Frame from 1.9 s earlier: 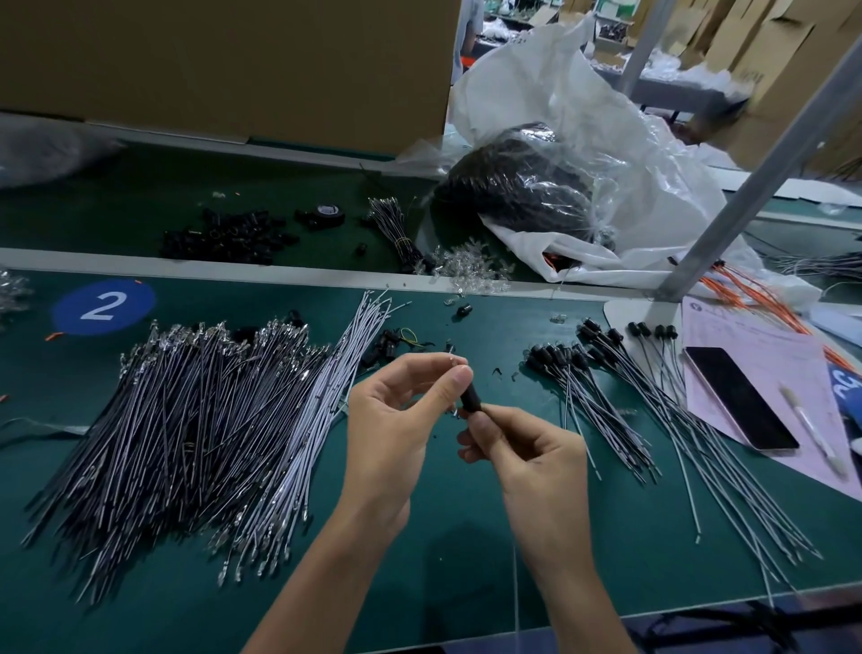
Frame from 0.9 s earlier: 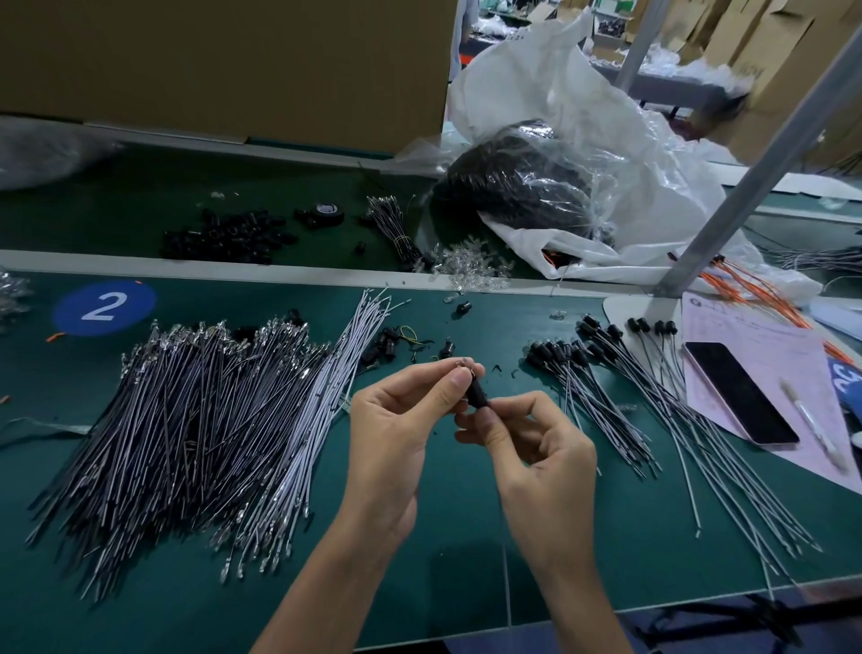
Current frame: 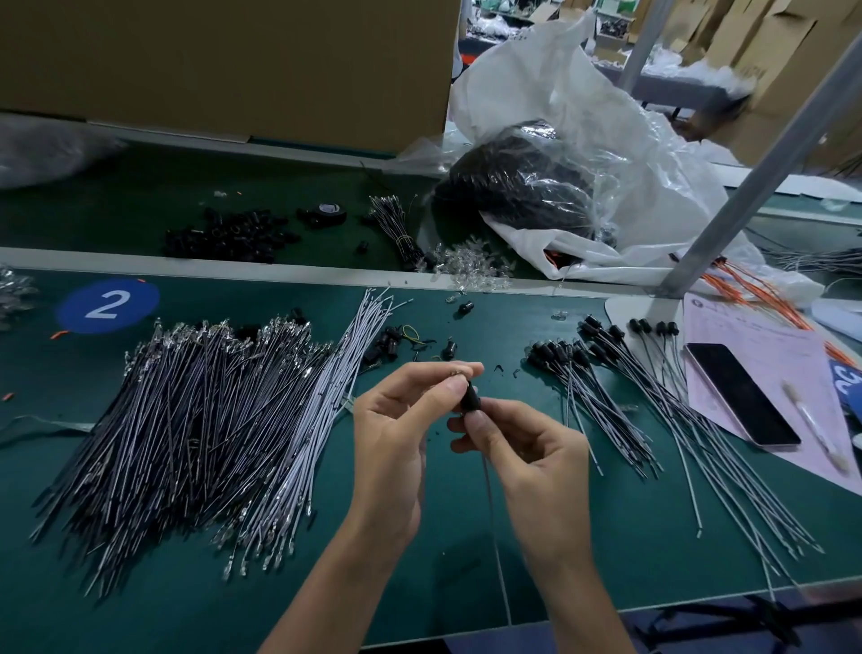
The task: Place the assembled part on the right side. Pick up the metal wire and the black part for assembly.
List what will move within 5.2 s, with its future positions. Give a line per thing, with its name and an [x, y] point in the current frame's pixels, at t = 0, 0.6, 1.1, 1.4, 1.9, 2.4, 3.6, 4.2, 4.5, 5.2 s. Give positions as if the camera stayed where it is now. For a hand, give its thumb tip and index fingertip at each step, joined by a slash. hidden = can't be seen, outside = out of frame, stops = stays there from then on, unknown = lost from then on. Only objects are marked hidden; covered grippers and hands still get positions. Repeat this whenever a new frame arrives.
black socket with attached wires: [469, 396] [472, 384] [469, 375] [443, 364] [432, 358] [426, 348] [447, 371] [446, 371] [565, 362] hidden
small clear plastic insert: hidden hidden hidden hidden [463, 286] [439, 299] [454, 361] [450, 360] hidden hidden
left hand: [460, 386]/[469, 376] [484, 406]/[492, 378] [476, 396]/[481, 364] [449, 377]/[457, 362] [436, 368]/[434, 354] [430, 360]/[433, 339] [446, 383]/[451, 362] [444, 378]/[450, 359] [555, 420]/[549, 372] [541, 464]/[536, 433]
right hand: [466, 413]/[459, 404] [472, 409]/[467, 410] [458, 415]/[459, 428] [441, 410]/[439, 421] [475, 289]/[456, 279] [444, 301]/[437, 296] [460, 364]/[453, 358] [453, 368]/[446, 360] [572, 344]/[555, 352] [606, 323]/[606, 315]

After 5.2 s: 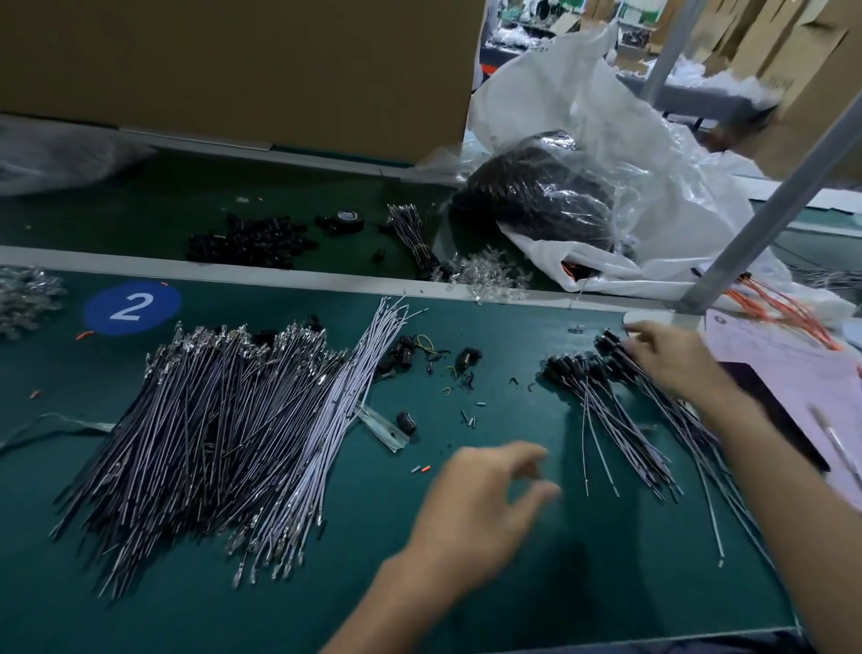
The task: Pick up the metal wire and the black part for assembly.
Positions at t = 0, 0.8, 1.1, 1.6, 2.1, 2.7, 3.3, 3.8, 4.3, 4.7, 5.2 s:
long white wire: hidden hidden hidden hidden hidden [412, 359] [505, 334] [617, 343] [458, 406] [504, 373] [502, 403]
short black wire: hidden hidden hidden hidden hidden hidden [422, 403] [437, 401] [437, 415] [479, 375] [483, 397]
left hand: [556, 483]/[551, 450] [324, 372]/[321, 380] [342, 381]/[333, 389] [379, 386]/[372, 379] [355, 395]/[349, 402] [404, 372]/[405, 383] [435, 345]/[439, 350] [446, 351]/[457, 355] [479, 362]/[484, 364] [496, 411]/[505, 392] [484, 379]/[500, 370]
right hand: [625, 338]/[625, 330] [505, 456]/[493, 447] [491, 467]/[479, 461] [502, 472]/[492, 463] [503, 474]/[491, 465] [449, 369]/[432, 362] [516, 305]/[497, 298] [635, 282]/[604, 283] [488, 389]/[472, 369] [508, 385]/[495, 382] [509, 422]/[495, 408]

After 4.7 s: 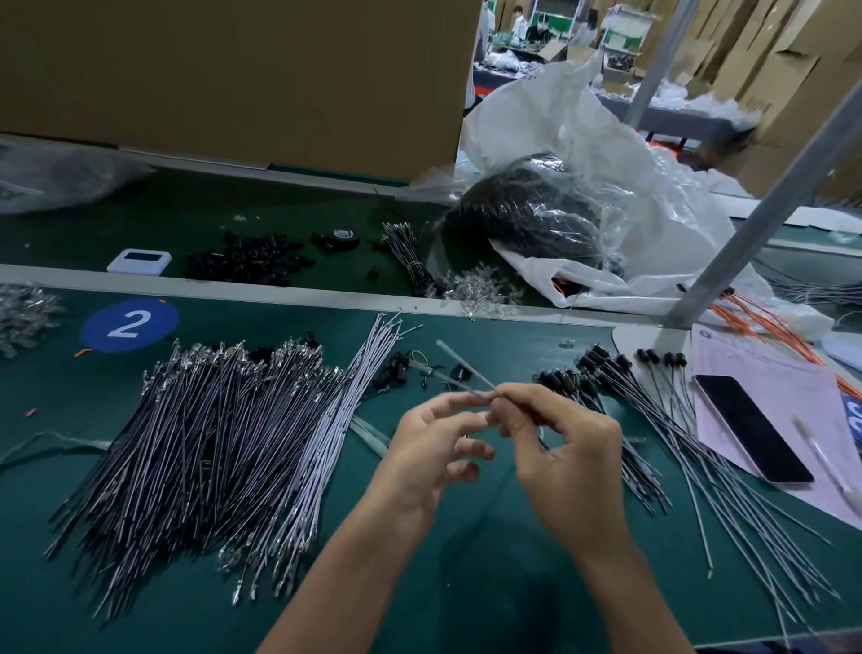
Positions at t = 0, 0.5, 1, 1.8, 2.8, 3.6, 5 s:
long white wire: [496, 388] [495, 417] [523, 425] [519, 417] [507, 423] [494, 420] [504, 434]
short black wire: [471, 391] [476, 412] [499, 423] [493, 412] [481, 417] [473, 421] [472, 429]
black plastic socket: hidden hidden hidden [421, 368] [426, 365] [440, 393] [427, 388]
left hand: [489, 425]/[497, 407] [476, 395]/[493, 386] [412, 367]/[396, 355] [414, 370]/[422, 356] [421, 369]/[426, 353] [434, 383]/[448, 371] [419, 376]/[431, 365]
right hand: [500, 400]/[487, 397] [502, 436]/[488, 423] [522, 445]/[517, 443] [513, 430]/[511, 427] [496, 434]/[493, 431] [492, 435]/[488, 426] [512, 437]/[503, 434]

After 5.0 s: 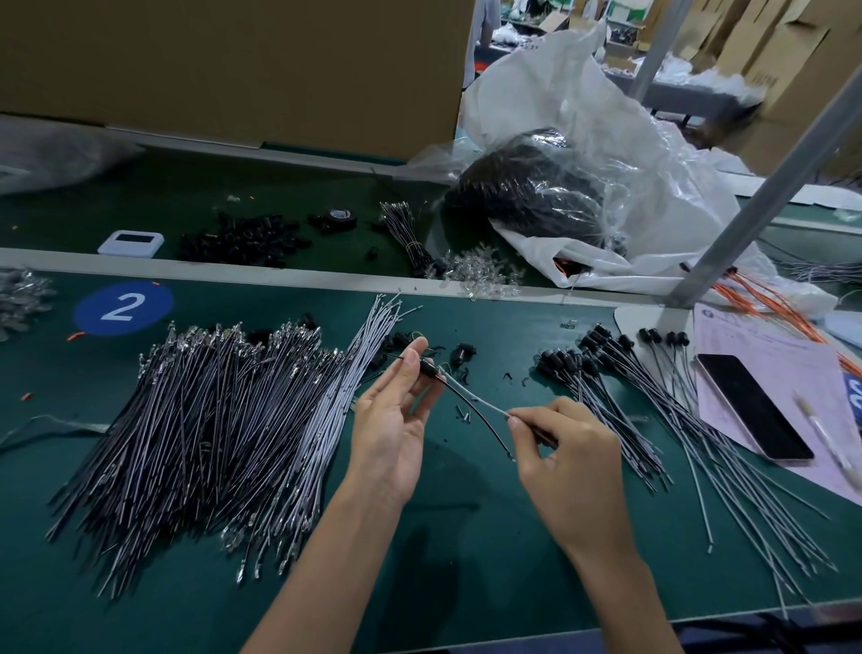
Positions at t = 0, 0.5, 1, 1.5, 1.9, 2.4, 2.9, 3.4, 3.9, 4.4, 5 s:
long white wire: [506, 414] [504, 413] [502, 409] [481, 404] [448, 368] [418, 363] [416, 368] [400, 381] [394, 381] [396, 363] [397, 381]
short black wire: [474, 409] [469, 408] [469, 405] [467, 401] [436, 374] [412, 369] [411, 376] [400, 384] [398, 384] [396, 377] [394, 391]
black plastic socket: [428, 368] [425, 365] [429, 363] [444, 374] [464, 389] [481, 403] [486, 404] [496, 383] [492, 391] [468, 373] [475, 385]
left hand: [420, 356]/[432, 345] [417, 356]/[428, 343] [418, 354]/[428, 340] [437, 364]/[447, 354] [457, 376]/[465, 369] [358, 317]/[365, 311] [353, 324]/[351, 320] [450, 361]/[468, 362] [438, 355]/[437, 344] [454, 368]/[452, 355] [462, 376]/[467, 370]
right hand: [514, 417]/[506, 414] [513, 419]/[504, 417] [513, 414]/[506, 413] [487, 406]/[479, 406] [453, 399]/[461, 372] [473, 411]/[476, 399] [483, 411]/[486, 408] [484, 391]/[482, 376] [483, 395]/[481, 378] [505, 391]/[501, 388] [496, 387]/[496, 392]

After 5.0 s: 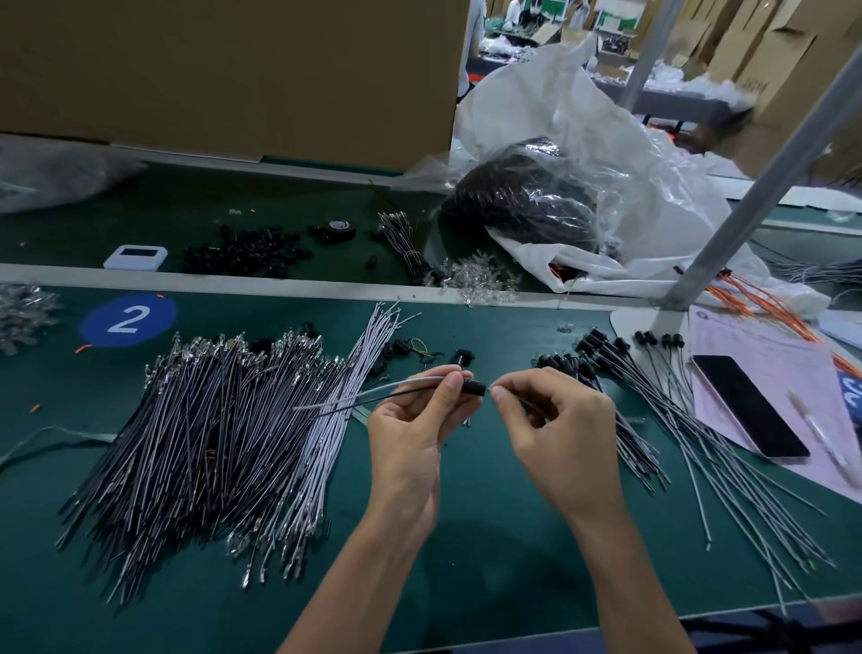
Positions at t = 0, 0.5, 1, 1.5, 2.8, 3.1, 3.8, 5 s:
long white wire: [397, 386] [431, 380] [425, 385] [406, 378] hidden hidden [546, 565] [526, 577]
short black wire: [395, 395] [431, 387] [429, 389] [395, 397] hidden hidden hidden [498, 497]
black plastic socket: [473, 388] [499, 380] [488, 388] [487, 391] hidden [599, 325] [492, 412] [486, 408]
left hand: [459, 379]/[464, 373] [469, 385]/[480, 385] [474, 392]/[475, 396] [455, 376]/[453, 376] [424, 354]/[391, 427] [476, 345]/[485, 356] [491, 386]/[498, 376] [476, 388]/[492, 382]
right hand: [493, 390]/[493, 395] [491, 384]/[492, 375] [480, 392]/[478, 378] [479, 397]/[480, 381] unknown

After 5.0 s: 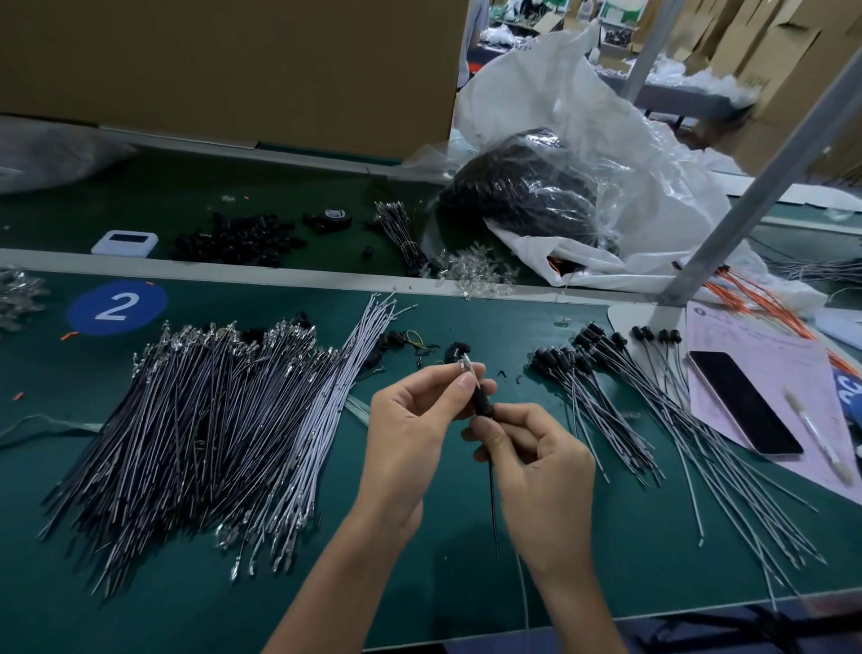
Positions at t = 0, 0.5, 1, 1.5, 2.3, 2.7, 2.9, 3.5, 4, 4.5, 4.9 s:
long white wire: [519, 573] [513, 564] [500, 548] [494, 546] [487, 544] [492, 539] [491, 547] [475, 567] [425, 495] [429, 484] [430, 493]
short black wire: [492, 492] [490, 485] [470, 459] [472, 461] [458, 469] [482, 461] [478, 462] [455, 461] [414, 432] [410, 449] [404, 455]
black plastic socket: [481, 402] [480, 398] [463, 393] [464, 396] [473, 403] [480, 380] [470, 377] [462, 372] [425, 361] stops
small clear plastic insert: hidden hidden hidden hidden hidden hidden hidden hidden hidden [469, 289] [480, 308]
left hand: [471, 381]/[488, 375] [479, 371]/[476, 368] [452, 364]/[465, 353] [452, 367]/[466, 356] [470, 383]/[487, 380] [486, 394]/[485, 363] [487, 399]/[489, 374] [471, 391]/[471, 359] [429, 375]/[425, 365] stops
right hand: [475, 419]/[475, 415] [477, 413]/[476, 412] [455, 415]/[462, 414] [462, 417]/[461, 407] [465, 414]/[465, 398] [474, 401]/[461, 397] [469, 411]/[460, 394] [450, 422]/[441, 420] [489, 325]/[481, 329] [491, 306]/[475, 297] [485, 318]/[485, 320]

